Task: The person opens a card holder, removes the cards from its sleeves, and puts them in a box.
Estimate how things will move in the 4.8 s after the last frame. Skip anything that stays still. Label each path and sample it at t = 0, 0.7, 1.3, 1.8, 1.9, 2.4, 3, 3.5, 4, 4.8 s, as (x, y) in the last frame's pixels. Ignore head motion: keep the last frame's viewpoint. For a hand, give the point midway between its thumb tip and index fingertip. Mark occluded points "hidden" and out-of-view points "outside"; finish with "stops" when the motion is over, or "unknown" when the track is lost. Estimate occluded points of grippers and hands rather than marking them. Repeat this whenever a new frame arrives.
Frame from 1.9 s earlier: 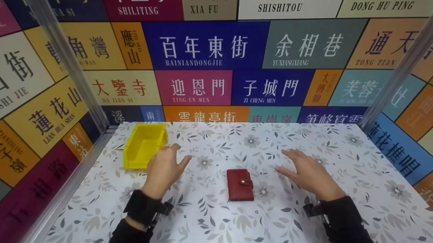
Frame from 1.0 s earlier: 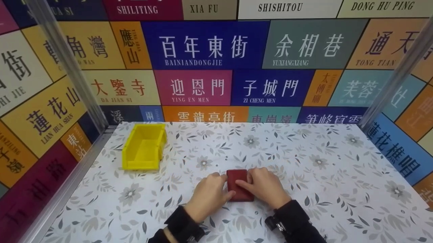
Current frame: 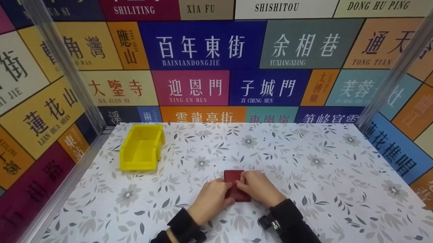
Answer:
right hand: (244, 181) (245, 181) (245, 181) (245, 181) (245, 180) (246, 180) (249, 181) (259, 180) (270, 184) (267, 186)

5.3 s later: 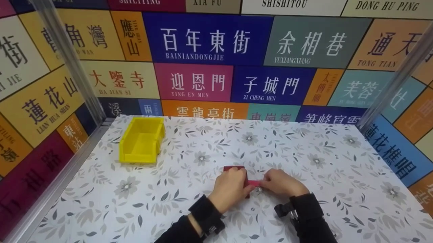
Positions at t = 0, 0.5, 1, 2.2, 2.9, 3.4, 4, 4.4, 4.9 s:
red leather card holder: (237, 182) (237, 182) (237, 180) (235, 183) (227, 182) stops
left hand: (252, 181) (250, 182) (251, 183) (231, 169) (213, 173) (209, 178) (215, 182) stops
right hand: (269, 183) (267, 184) (269, 184) (268, 184) (267, 184) (268, 185) (267, 185) (265, 181) (248, 176)

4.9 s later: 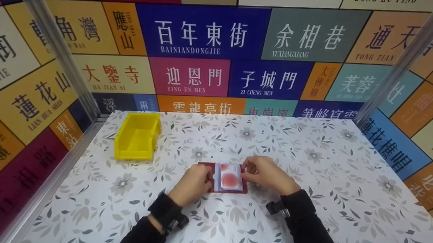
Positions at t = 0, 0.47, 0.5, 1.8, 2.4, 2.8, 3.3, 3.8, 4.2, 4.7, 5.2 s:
left hand: (214, 178) (216, 178) (216, 178) (224, 175) stops
right hand: (246, 171) (240, 175) stops

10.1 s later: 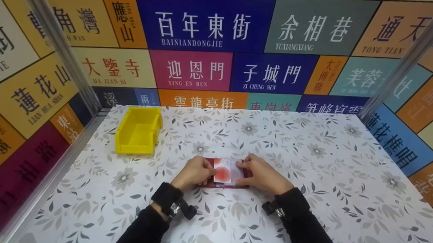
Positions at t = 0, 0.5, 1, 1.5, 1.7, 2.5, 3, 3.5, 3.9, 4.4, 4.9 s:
white card with red circle: (223, 170) (221, 170) (221, 170) (220, 170) (220, 170) (218, 170) (216, 169) (214, 169) (212, 169) (209, 168) (206, 166)
left hand: (220, 171) (218, 172) (218, 171) (219, 171) (218, 171) (215, 171) (214, 170) (211, 170) (209, 169) (206, 167) (203, 165)

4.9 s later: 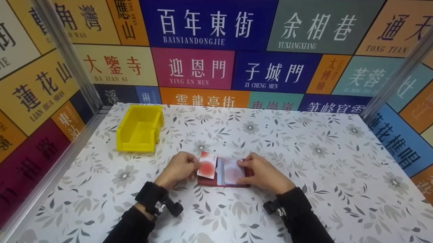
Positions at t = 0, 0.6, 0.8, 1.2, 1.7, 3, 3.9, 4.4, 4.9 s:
white card with red circle: (207, 165) (196, 157) (194, 155) (186, 150) (177, 146) (157, 137) (143, 133) (140, 132) (141, 130)
left hand: (204, 164) (194, 157) (190, 155) (183, 150) (175, 145) (154, 137) (142, 133) (137, 131) (139, 130)

